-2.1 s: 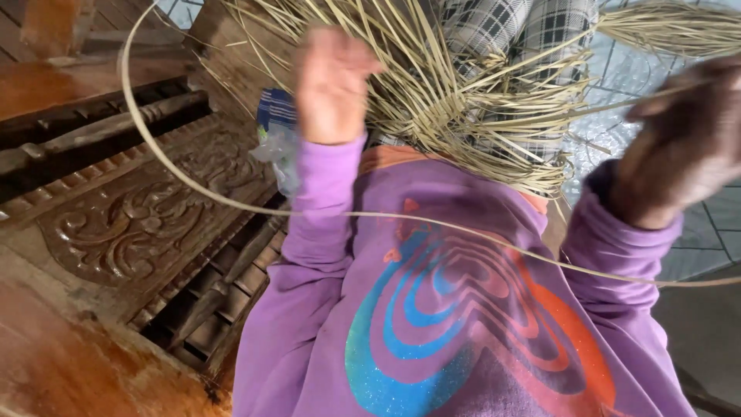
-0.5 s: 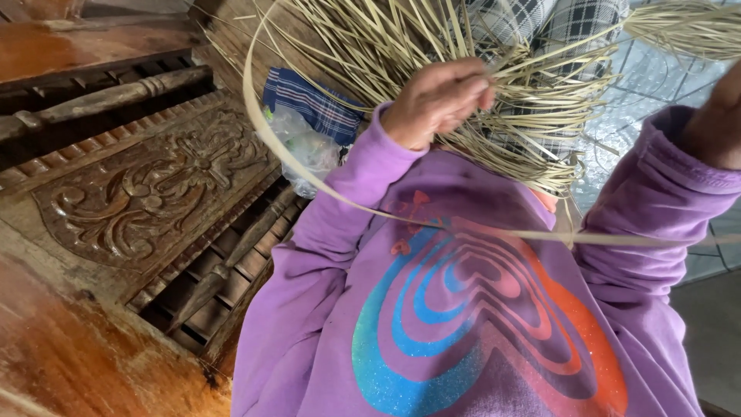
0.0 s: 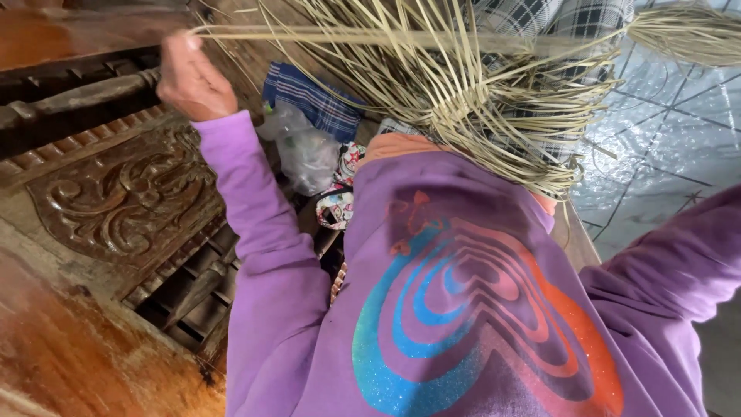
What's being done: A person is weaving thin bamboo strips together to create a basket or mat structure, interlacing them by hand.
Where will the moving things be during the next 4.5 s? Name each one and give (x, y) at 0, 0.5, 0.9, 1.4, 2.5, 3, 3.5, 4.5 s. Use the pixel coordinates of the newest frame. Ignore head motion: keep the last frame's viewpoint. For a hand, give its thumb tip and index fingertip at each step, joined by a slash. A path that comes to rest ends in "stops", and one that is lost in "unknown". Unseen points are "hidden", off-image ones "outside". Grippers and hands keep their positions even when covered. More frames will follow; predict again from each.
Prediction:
partly woven bamboo mat: (465, 104) (465, 104) (449, 97) (446, 98) (445, 98) (451, 102) (456, 110) (432, 130)
single long bamboo strip: (394, 38) (328, 71) (384, 115) (439, 88) (436, 97) (445, 94) (451, 101) (438, 111)
left hand: (184, 36)/(194, 35) (33, 49)/(3, 36) (342, 86)/(342, 93) (389, 122)/(402, 94) (432, 109)/(428, 114) (425, 110)/(419, 119) (431, 110)/(427, 120) (423, 121)/(417, 128)

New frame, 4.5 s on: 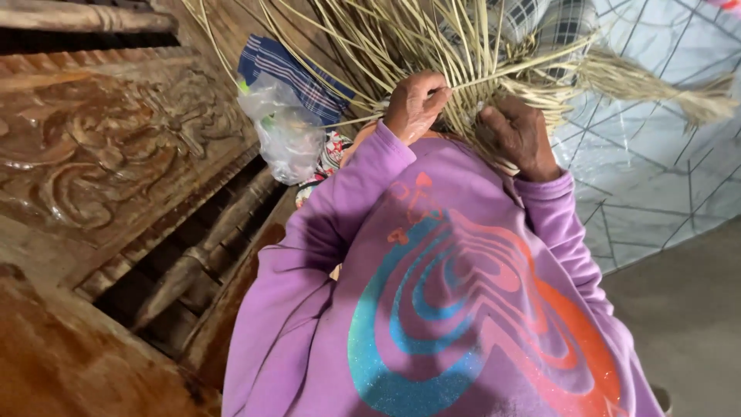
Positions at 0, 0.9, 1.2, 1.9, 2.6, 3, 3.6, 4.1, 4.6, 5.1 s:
left hand: (449, 93)/(441, 100) (444, 101)/(440, 104) (445, 99)/(436, 106) (447, 105)/(439, 113) (444, 105)/(438, 112) (448, 106)/(440, 107) (452, 108)/(447, 111) (450, 105)/(444, 108) (451, 108)/(456, 102) (451, 107)/(451, 108)
right hand: (484, 111)/(496, 130) (459, 137)/(466, 129) (481, 196)/(485, 188) (660, 112)/(659, 100) (490, 102)/(485, 90) (431, 86)/(431, 92) (490, 113)/(476, 88) (483, 93)/(474, 86) (444, 92)/(463, 97) (456, 95)/(466, 92)

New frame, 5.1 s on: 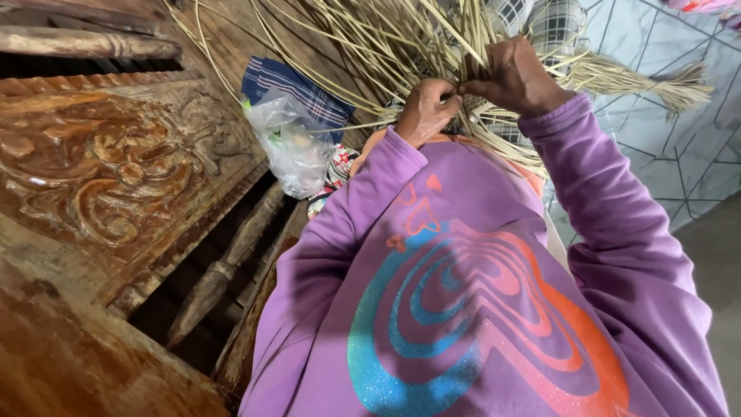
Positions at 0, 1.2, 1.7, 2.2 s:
right hand: (464, 88)/(474, 83) (467, 95)/(481, 84) (483, 95)/(488, 101) (469, 78)/(474, 75)

